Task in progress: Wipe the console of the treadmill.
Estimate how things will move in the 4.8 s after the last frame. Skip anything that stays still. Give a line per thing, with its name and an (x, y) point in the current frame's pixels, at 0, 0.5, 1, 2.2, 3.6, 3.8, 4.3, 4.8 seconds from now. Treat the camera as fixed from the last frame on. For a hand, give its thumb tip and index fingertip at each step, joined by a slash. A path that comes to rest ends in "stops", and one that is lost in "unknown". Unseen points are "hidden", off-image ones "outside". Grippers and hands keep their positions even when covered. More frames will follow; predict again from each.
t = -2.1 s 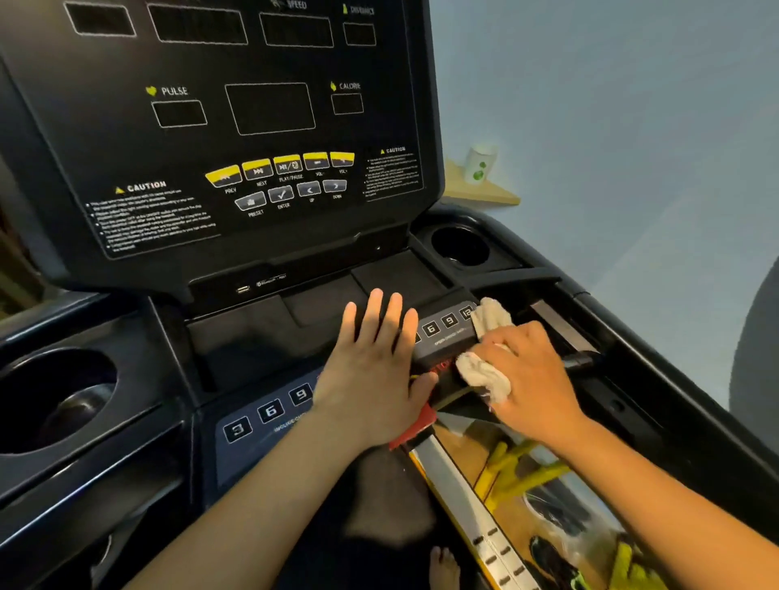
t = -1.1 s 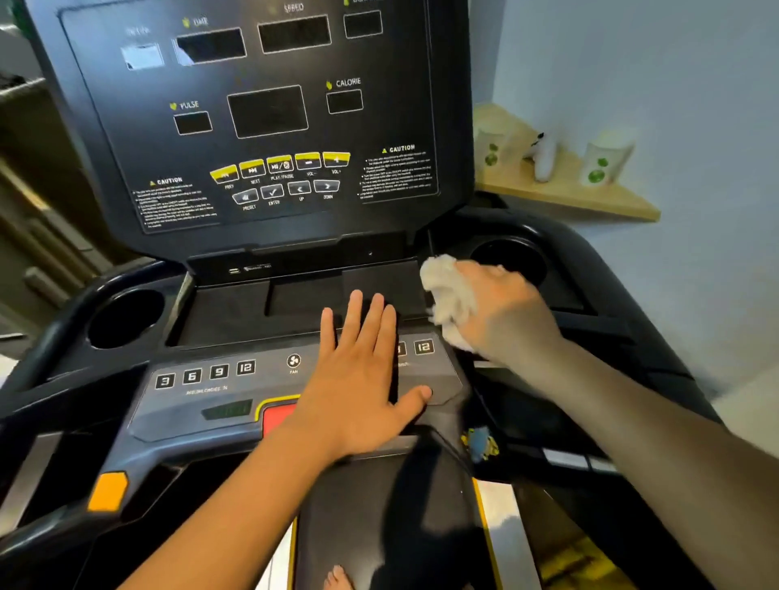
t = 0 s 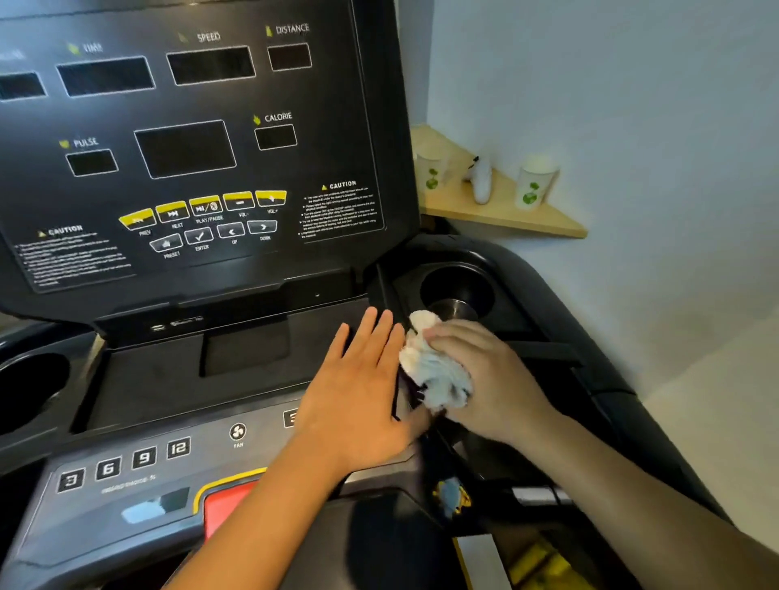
white cleaning cloth: (433, 365) (474, 367) (553, 346) (523, 291) (406, 287) (421, 310) (370, 351) (360, 325)
left hand: (434, 401)/(404, 318) (437, 396)/(398, 316) (494, 404)/(480, 317) (501, 377)/(484, 316) (466, 353)/(455, 370) (446, 338)/(440, 347) (410, 394)/(408, 385) (353, 394)/(348, 390)
right hand: (433, 397)/(429, 346) (491, 392)/(490, 353) (560, 353)/(559, 329) (532, 296)/(533, 277) (405, 283)/(413, 288) (414, 321)/(429, 326) (377, 356)/(350, 348) (362, 325)/(355, 315)

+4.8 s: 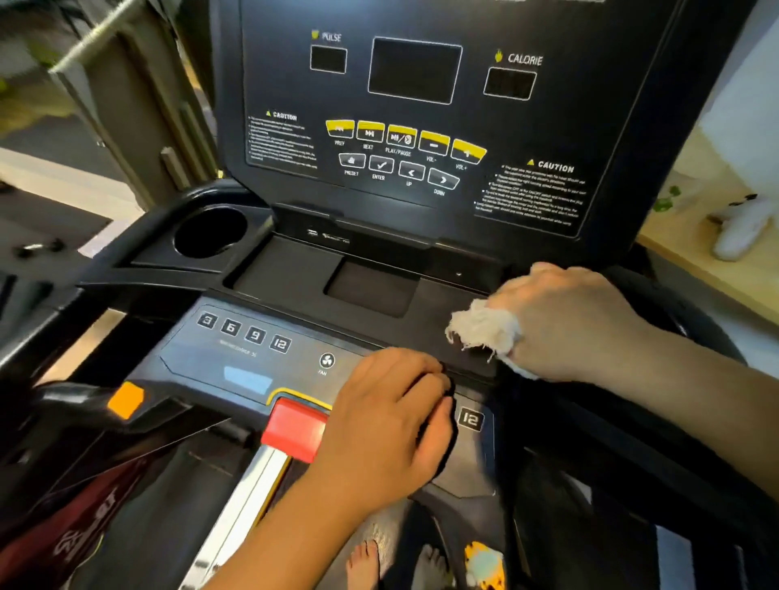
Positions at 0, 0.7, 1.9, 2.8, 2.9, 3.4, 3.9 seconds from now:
white cleaning cloth: (486, 330) (488, 319) (540, 339) (614, 351) (658, 285) (579, 356) (599, 382)
left hand: (442, 397)/(439, 388) (434, 397)/(430, 365) (521, 374)/(520, 316) (575, 393)/(565, 369) (569, 388)/(559, 366) (573, 391)/(561, 370) (575, 384)/(563, 367)
right hand: (488, 332)/(486, 315) (487, 334)/(486, 313) (548, 360)/(532, 304) (638, 354)/(611, 310) (673, 292)/(688, 253) (600, 371)/(567, 325) (596, 375)/(593, 374)

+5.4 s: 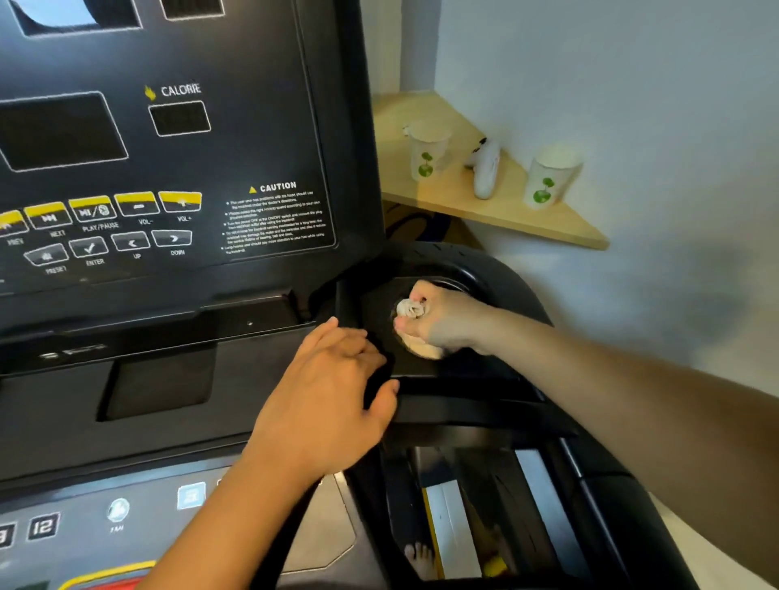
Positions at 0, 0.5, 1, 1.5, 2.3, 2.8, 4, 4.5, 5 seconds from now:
white cleaning cloth: (416, 328) (424, 326) (435, 323) (431, 295) (389, 304) (410, 362) (398, 421) (390, 418) (380, 399)
left hand: (396, 385)/(385, 364) (397, 385)/(385, 368) (402, 381)/(383, 333) (390, 338)/(371, 287) (339, 268)/(337, 236) (272, 288)/(233, 311) (391, 409)/(370, 418) (365, 384)/(374, 372) (350, 383)/(371, 364)
right hand: (388, 325)/(407, 308) (438, 325)/(422, 318) (439, 309)/(437, 314) (479, 225)/(422, 234) (446, 281)/(458, 275) (508, 317)/(521, 297) (372, 379)/(381, 417) (372, 393)/(403, 432) (362, 408)/(389, 430)

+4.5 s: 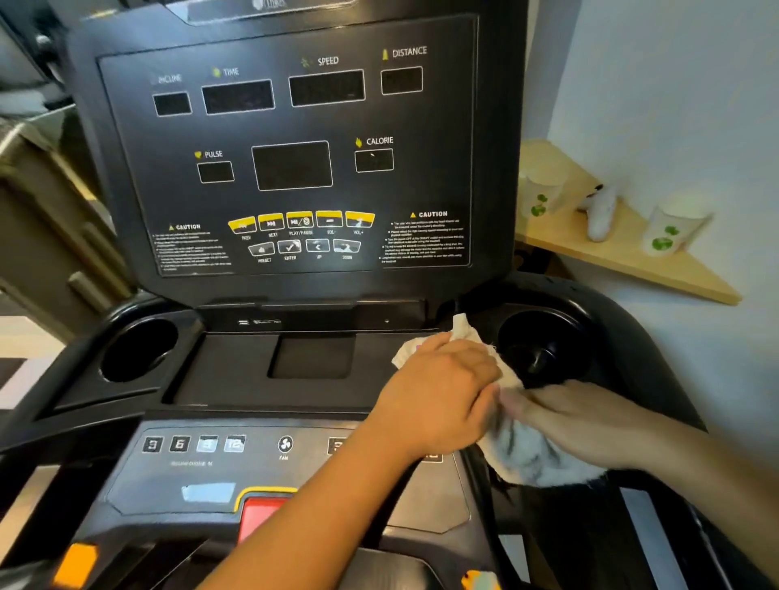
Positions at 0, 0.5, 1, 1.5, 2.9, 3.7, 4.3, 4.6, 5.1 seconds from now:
white cleaning cloth: (505, 420) (494, 403) (505, 403) (555, 395) (572, 337) (584, 366) (659, 390) (606, 328) (638, 372)
left hand: (486, 385)/(487, 380) (472, 382)/(485, 372) (479, 383)/(500, 368) (487, 384)/(525, 358) (438, 251)/(443, 230) (576, 289)/(576, 323) (600, 414)/(581, 381) (607, 447)/(581, 375) (619, 463)/(583, 376)
right hand: (500, 389)/(513, 437) (480, 406)/(499, 432) (515, 406)/(514, 412) (590, 330)/(563, 321) (717, 314)/(721, 259) (577, 352)/(565, 355) (645, 348)/(645, 309) (591, 312)/(620, 268) (648, 398)/(625, 357)

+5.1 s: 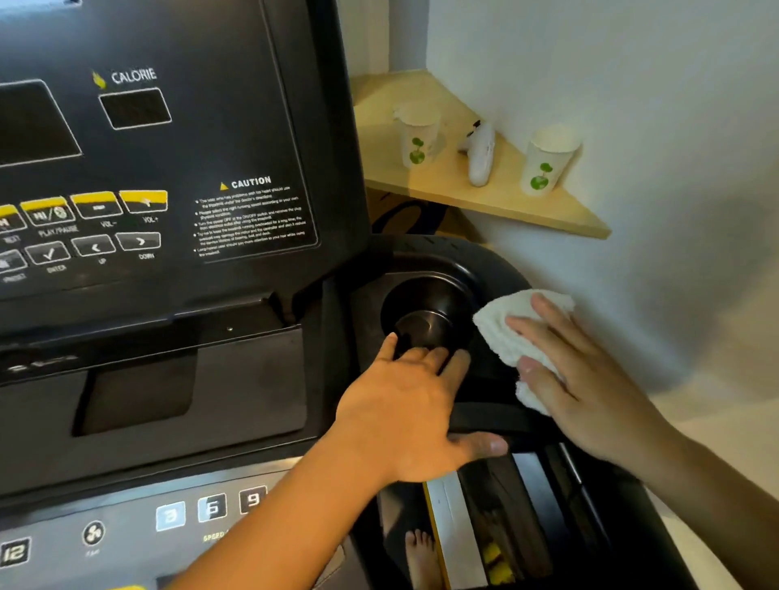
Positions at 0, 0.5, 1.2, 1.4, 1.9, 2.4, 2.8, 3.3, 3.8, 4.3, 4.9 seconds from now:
white cleaning cloth: (517, 335) (417, 270) (416, 257) (410, 262) (491, 299) (499, 279) (488, 249) (498, 268) (529, 279) (524, 320) (519, 302)
left hand: (501, 444)/(468, 345) (502, 439)/(467, 344) (489, 442)/(492, 390) (506, 437)/(476, 360) (525, 418)/(499, 328) (476, 319)/(450, 251) (470, 323)/(447, 243) (472, 317)/(450, 258) (524, 285)/(504, 245) (532, 285)/(512, 241) (532, 259)/(546, 221)
right hand: (527, 363)/(505, 318) (379, 256)/(385, 237) (409, 246)/(397, 222) (398, 263)/(385, 234) (471, 300)/(455, 268) (499, 293)/(493, 260) (470, 238)/(459, 249) (492, 250)/(477, 229) (522, 271)/(512, 246) (527, 309)/(505, 312) (523, 294)/(505, 290)

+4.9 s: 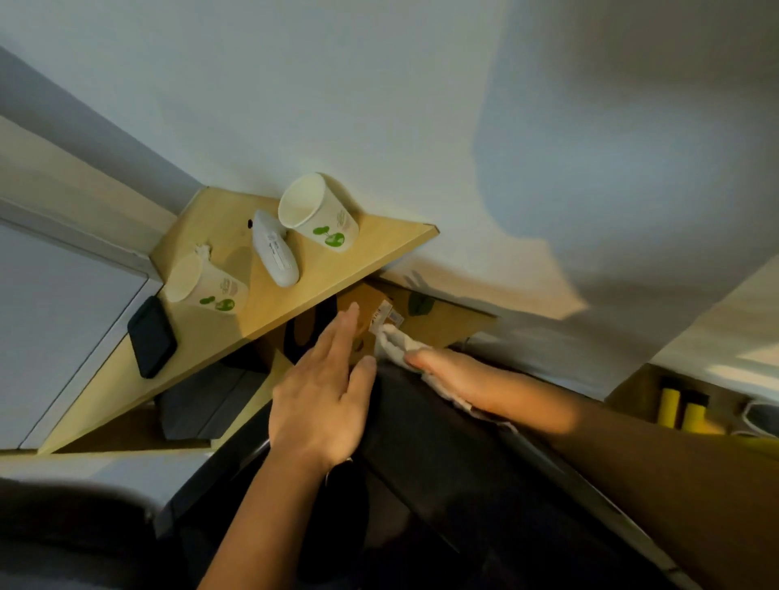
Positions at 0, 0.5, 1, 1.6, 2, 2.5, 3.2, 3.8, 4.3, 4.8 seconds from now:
white cleaning cloth: (416, 362) (397, 370) (447, 419) (497, 416) (443, 389) (452, 499) (350, 450) outside outside (447, 490)
left hand: (368, 349)/(352, 294) (366, 345)/(347, 300) (404, 434)/(378, 366) (446, 509)/(394, 417) (467, 525)/(416, 445) (461, 519)/(418, 445) outside/(333, 561) outside outside outside
right hand: (406, 361)/(399, 354) (359, 363)/(350, 354) (427, 452)/(408, 383) (481, 427)/(459, 402) (435, 375)/(418, 364) (419, 469)/(372, 453) (342, 471)/(312, 449) outside outside (430, 504)/(404, 447)

